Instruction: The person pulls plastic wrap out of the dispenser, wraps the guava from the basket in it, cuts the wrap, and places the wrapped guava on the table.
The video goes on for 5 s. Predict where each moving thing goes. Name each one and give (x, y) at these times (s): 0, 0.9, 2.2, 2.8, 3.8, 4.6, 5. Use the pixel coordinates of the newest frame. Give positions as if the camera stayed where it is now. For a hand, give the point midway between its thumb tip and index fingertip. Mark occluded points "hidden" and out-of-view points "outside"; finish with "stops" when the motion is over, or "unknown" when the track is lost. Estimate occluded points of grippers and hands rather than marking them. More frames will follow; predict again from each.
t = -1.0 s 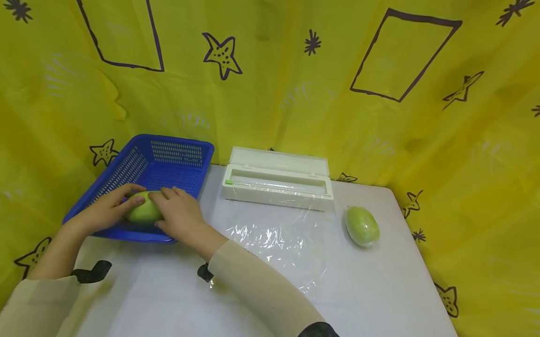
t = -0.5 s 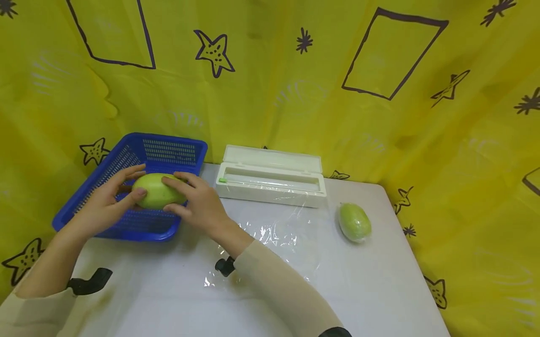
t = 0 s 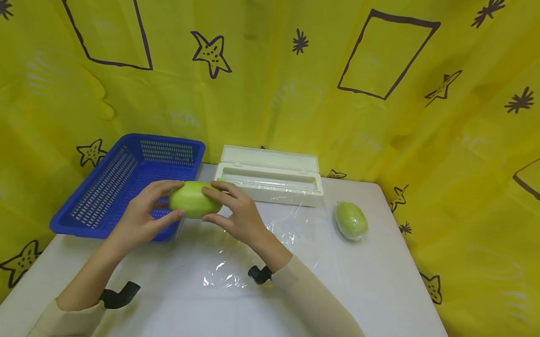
green guava: (195, 199) (249, 222) (269, 245) (269, 247) (269, 240) stops
left hand: (185, 200) (244, 222) (262, 242) (263, 245) (261, 243) (218, 298) (217, 291)
right hand: (206, 206) (260, 228) (278, 248) (279, 248) (281, 244) (319, 298) (317, 297)

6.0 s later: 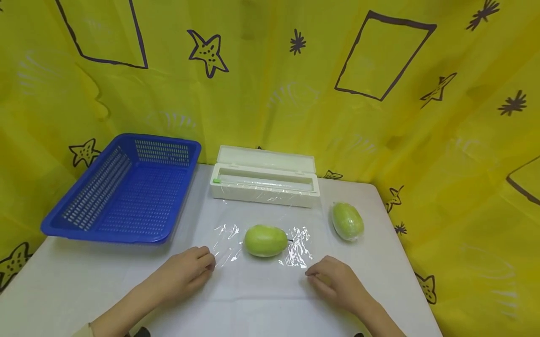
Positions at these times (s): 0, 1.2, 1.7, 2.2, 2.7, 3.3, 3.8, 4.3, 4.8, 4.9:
clear plastic wrap sheet: (264, 242) (265, 233) (267, 234) (267, 233) (265, 231) (263, 231) stops
left hand: (213, 272) (275, 242) (279, 245) (277, 243) (268, 234) (244, 249) (245, 248) (248, 248) (249, 217) (252, 215)
right hand: (312, 278) (309, 234) (298, 230) unknown

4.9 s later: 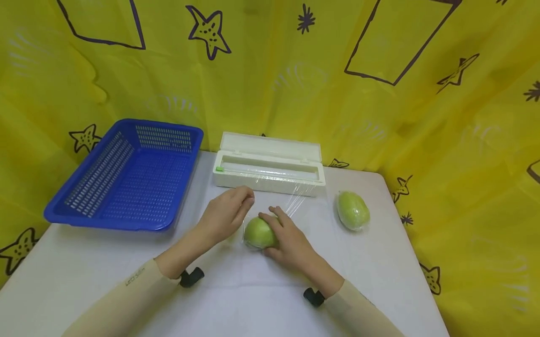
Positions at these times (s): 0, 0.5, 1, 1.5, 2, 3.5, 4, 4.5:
green guava: (264, 232) (267, 232) (271, 229) (270, 232) (265, 228) (264, 225) (264, 220) (264, 214)
clear plastic wrap sheet: (263, 222) (267, 222) (271, 219) (270, 224) (265, 221) (265, 216) (265, 213) (265, 210)
left hand: (255, 206) (277, 221) (275, 208) (279, 204) (243, 238) (261, 212) (266, 218) (263, 214)
right hand: (264, 234) (268, 231) (275, 225) (270, 234) (270, 227) (266, 224) (270, 225) (271, 219)

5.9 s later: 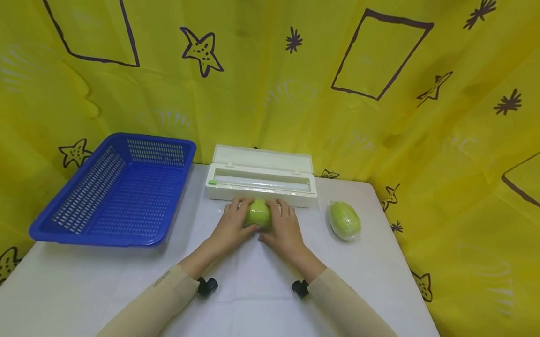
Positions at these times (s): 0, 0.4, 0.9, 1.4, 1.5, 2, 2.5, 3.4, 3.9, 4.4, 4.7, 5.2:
right hand: (266, 219) (264, 214) (261, 210) (262, 209) (264, 209) stops

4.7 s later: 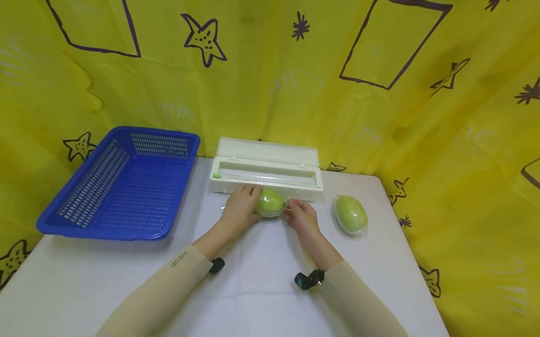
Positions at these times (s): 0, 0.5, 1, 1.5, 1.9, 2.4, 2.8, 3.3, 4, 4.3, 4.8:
left hand: (264, 205) (264, 205) (237, 218) (246, 198) (258, 196) (257, 195) (260, 198) (259, 195) (225, 193) (216, 183) (220, 174)
right hand: (292, 202) (281, 198) (282, 201) (279, 204) (276, 202) (276, 198) (282, 198) (282, 197) (294, 197) (257, 185) (216, 175)

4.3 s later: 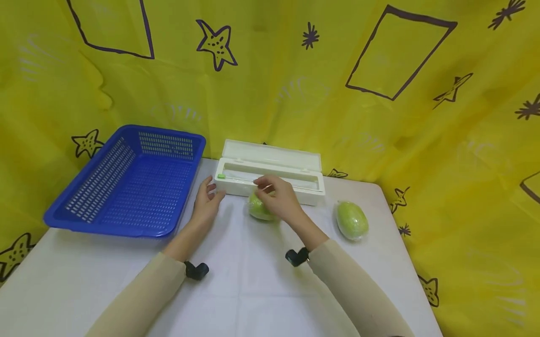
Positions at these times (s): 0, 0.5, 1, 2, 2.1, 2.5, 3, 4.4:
small green cutter slider: (221, 176) hidden hidden (246, 179) (247, 179) (252, 180) (253, 182) (320, 191)
left hand: (220, 184) (224, 175) (224, 173) (225, 173) (225, 173) (225, 174) (227, 174) (229, 180)
right hand: (261, 188) (221, 176) (229, 176) (250, 179) (251, 179) (256, 180) (258, 182) (320, 193)

